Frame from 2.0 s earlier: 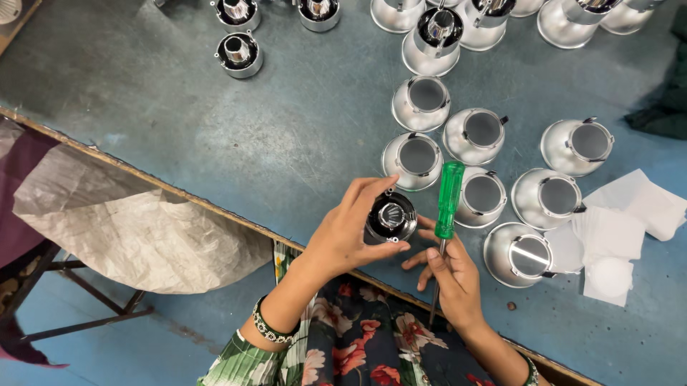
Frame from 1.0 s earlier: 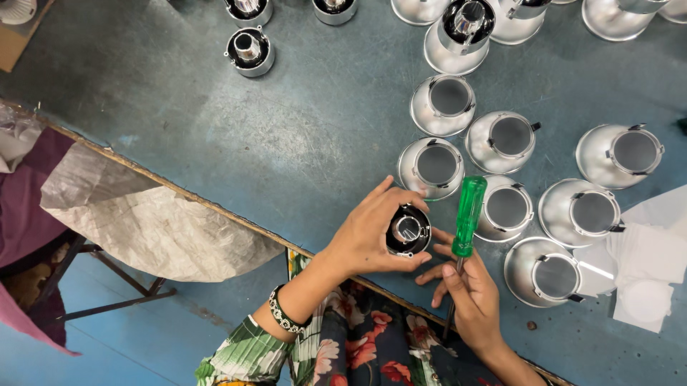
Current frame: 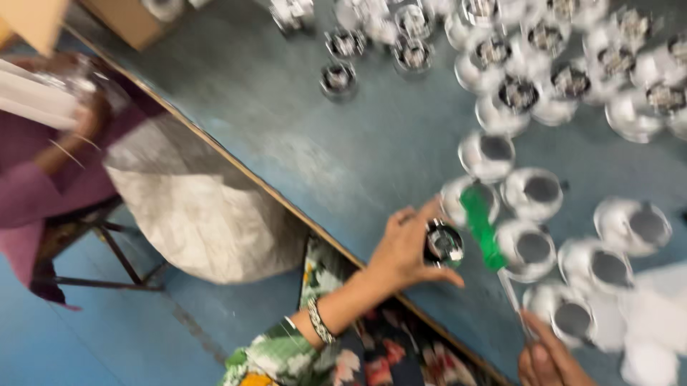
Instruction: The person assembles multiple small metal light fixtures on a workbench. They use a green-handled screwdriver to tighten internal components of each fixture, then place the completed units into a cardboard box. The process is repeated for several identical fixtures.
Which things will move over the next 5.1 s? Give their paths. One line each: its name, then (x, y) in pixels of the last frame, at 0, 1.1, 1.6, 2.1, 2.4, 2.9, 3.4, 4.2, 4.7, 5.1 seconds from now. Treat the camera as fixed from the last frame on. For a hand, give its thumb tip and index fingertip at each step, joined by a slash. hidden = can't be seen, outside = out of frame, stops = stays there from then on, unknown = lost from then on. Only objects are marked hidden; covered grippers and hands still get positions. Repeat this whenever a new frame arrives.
green-handled screwdriver: (493, 255) (532, 272) (507, 288) (472, 232) (478, 249) (525, 254) (485, 249) (460, 267) (490, 260) (569, 325)
chrome and black reflector insert: (442, 243) (431, 240) (435, 248) (427, 246) (427, 246) (425, 230) (427, 233) (413, 220) (439, 251) (440, 243)
silver cone housing: (435, 248) (422, 245) (439, 268) (414, 253) (414, 253) (417, 239) (416, 239) (406, 233) (428, 256) (430, 251)
left hand: (458, 292)/(437, 201) (447, 270)/(421, 201) (462, 275)/(442, 214) (453, 316)/(407, 250) (426, 277)/(409, 210) (435, 267)/(421, 205) (434, 269)/(422, 206) (395, 254)/(385, 212) (444, 281)/(432, 225) (447, 278)/(429, 222)
right hand: (507, 328)/(496, 304) (521, 350)/(527, 323) (495, 312)/(496, 293) (471, 281)/(471, 266) (496, 330)/(496, 302) (537, 336)/(543, 304) (511, 324)/(514, 293) (487, 344)/(485, 315) (512, 343)/(516, 311) (540, 382)/(548, 355)

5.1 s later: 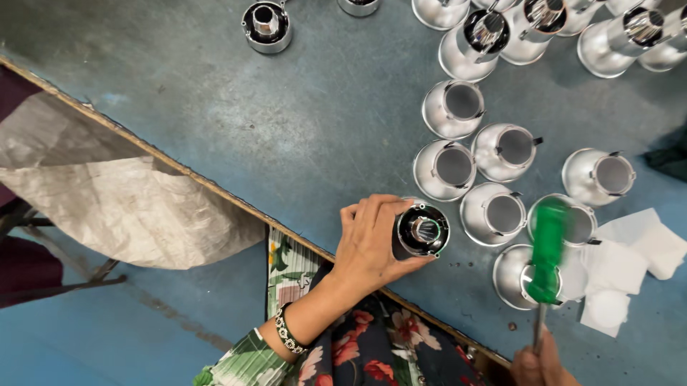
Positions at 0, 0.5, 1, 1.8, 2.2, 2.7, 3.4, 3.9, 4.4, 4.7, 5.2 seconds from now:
green-handled screwdriver: (543, 287) (480, 247) (492, 207) (459, 213) (492, 214) (512, 221) (515, 215) (681, 286) (666, 286) (669, 286) (658, 281)
chrome and black reflector insert: (423, 231) (425, 235) (418, 66) (576, 9) stops
silver cone housing: (410, 236) (411, 239) (424, 96) (549, 36) stops
silver cone housing: (453, 108) (453, 108) (453, 108) (453, 108) (472, 101) (421, 104) (366, 175) stops
silver cone housing: (444, 170) (444, 170) (444, 170) (444, 170) (444, 170) (444, 170) (444, 170) (458, 177) (480, 196) stops
silver cone housing: (505, 151) (505, 151) (505, 151) (505, 151) (505, 151) (505, 151) (505, 151) (505, 151) (505, 151) (499, 143) (456, 149)
silver cone housing: (494, 213) (494, 213) (494, 213) (494, 213) (494, 213) (494, 213) (494, 213) (494, 213) (494, 213) (480, 217) (437, 223)
silver cone housing: (565, 222) (565, 222) (565, 222) (565, 222) (565, 222) (565, 222) (565, 222) (565, 222) (565, 222) (565, 222) (553, 230)
left hand: (429, 261)/(408, 201) (430, 260)/(410, 203) (423, 94)/(393, 37) (529, 21)/outside (490, 129)/(502, 74) (442, 122)/(443, 69) (491, 224)/(507, 179) (544, 240)/(563, 200) (548, 257)/(602, 197) (509, 243)/(547, 183) (579, 262)/(651, 213)
right hand: (515, 343)/(522, 317) (489, 318)/(495, 294) (480, 280)/(484, 253) (456, 268)/(467, 248) (477, 289)/(485, 261) (497, 297)/(499, 265) (499, 296)/(506, 264) (615, 346)/(628, 320) (603, 345)/(616, 318) (605, 343)/(617, 317) (598, 339)/(610, 313)

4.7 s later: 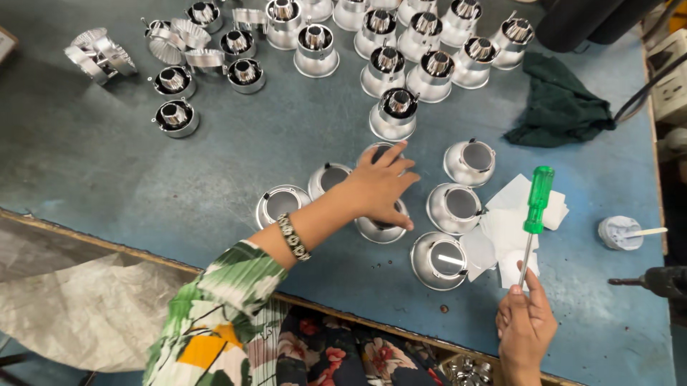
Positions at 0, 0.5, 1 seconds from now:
silver cone housing: (381, 162) (344, 173) (344, 173)
silver cone housing: (382, 219) (355, 235) (355, 235)
silver cone housing: (469, 162) (463, 163) (400, 163)
silver cone housing: (454, 207) (445, 213) (418, 219)
left hand: (408, 230)/(417, 177) (464, 228)/(491, 175) (435, 221)/(430, 183)

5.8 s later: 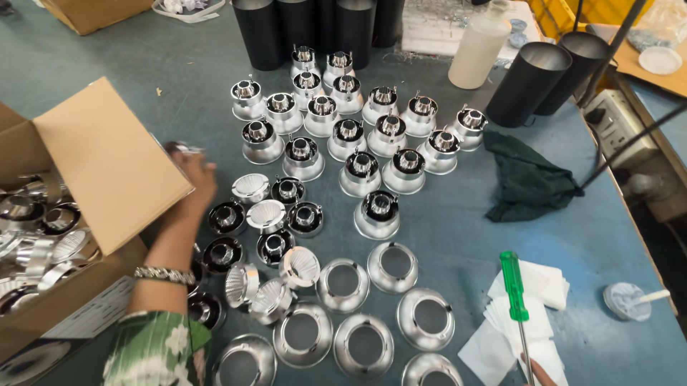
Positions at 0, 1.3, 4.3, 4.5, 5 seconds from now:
green-handled screwdriver: (518, 311) (521, 309) (477, 357) (475, 334) (488, 347)
chrome and black reflector insert: (182, 153) (292, 288) outside outside outside
left hand: (214, 166)/(206, 157) (281, 307)/(277, 281) outside outside/(312, 385) outside
right hand: (517, 363)/(519, 339) outside/(531, 357) outside outside outside

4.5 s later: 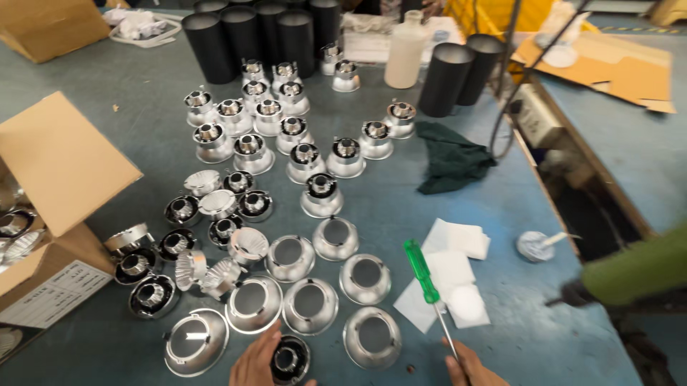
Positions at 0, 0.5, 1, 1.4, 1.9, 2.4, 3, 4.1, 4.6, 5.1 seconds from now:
green-handled screwdriver: (430, 294) (430, 289) (400, 279) (389, 282) (391, 284) (389, 282) (389, 281) (488, 379) (420, 363) outside
silver cone housing: (372, 338) (372, 338) (379, 350) (367, 363) (367, 358) (363, 354) (370, 354) (358, 367) (359, 371) (359, 364)
chrome and black reflector insert: (288, 359) (328, 366) (354, 364) (365, 359) (366, 353) (364, 350) (371, 348) (366, 360) (367, 363) (366, 355)
left hand: (301, 363)/(275, 336) (350, 383)/(315, 331) (371, 385)/(342, 328) outside/(354, 320) outside/(369, 315) (388, 377)/(368, 316) (388, 368)/(373, 321) outside/(348, 314) outside/(351, 318) outside/(358, 325)
right hand: (449, 357)/(449, 343) (449, 358)/(439, 344) (418, 344)/(407, 332) (410, 345)/(402, 330) (410, 347)/(403, 333) (408, 345)/(402, 331) (411, 343)/(404, 330) outside/(506, 385) outside outside

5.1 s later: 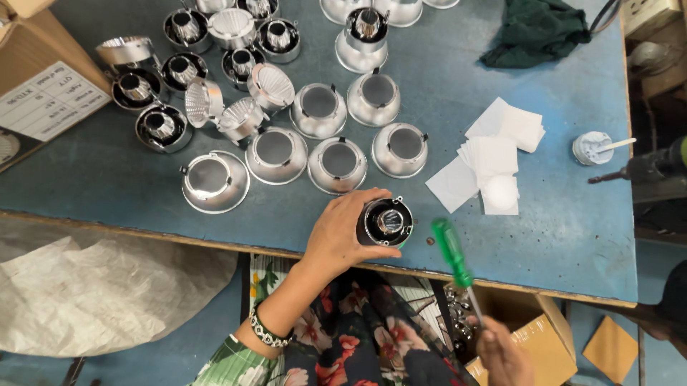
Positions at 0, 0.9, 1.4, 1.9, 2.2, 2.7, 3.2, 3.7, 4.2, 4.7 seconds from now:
green-handled screwdriver: (462, 277) (407, 277) (433, 289) (487, 314) (491, 313) (501, 293) (579, 309) (495, 192) (488, 176) (480, 169)
silver cone housing: (400, 149) (400, 149) (400, 149) (400, 149) (400, 149) (400, 149) (400, 149) (398, 151) (395, 228) (397, 226)
silver cone housing: (379, 227) (408, 215) (426, 226) (414, 225) (415, 224) (417, 229) (552, 243) stops
chrome and black reflector insert: (388, 221) (421, 206) (437, 217) (428, 222) (426, 220) (431, 224) (581, 242) stops
left hand: (400, 255)/(383, 192) (428, 269)/(379, 207) (419, 242)/(442, 190) (422, 252)/(409, 212) (420, 253)/(406, 215) (433, 256)/(417, 217) (516, 233)/(514, 189) (406, 167)/(402, 121) (390, 250)/(381, 189) (201, 150)/(203, 117)
right hand: (495, 335)/(481, 319) (441, 332)/(426, 323) (460, 346)/(451, 340) (493, 363)/(482, 356) (493, 358)/(478, 358) (501, 346)/(485, 343) (537, 354)/(518, 343) (485, 258)/(469, 257) (485, 238)/(471, 241) (480, 231)/(468, 234)

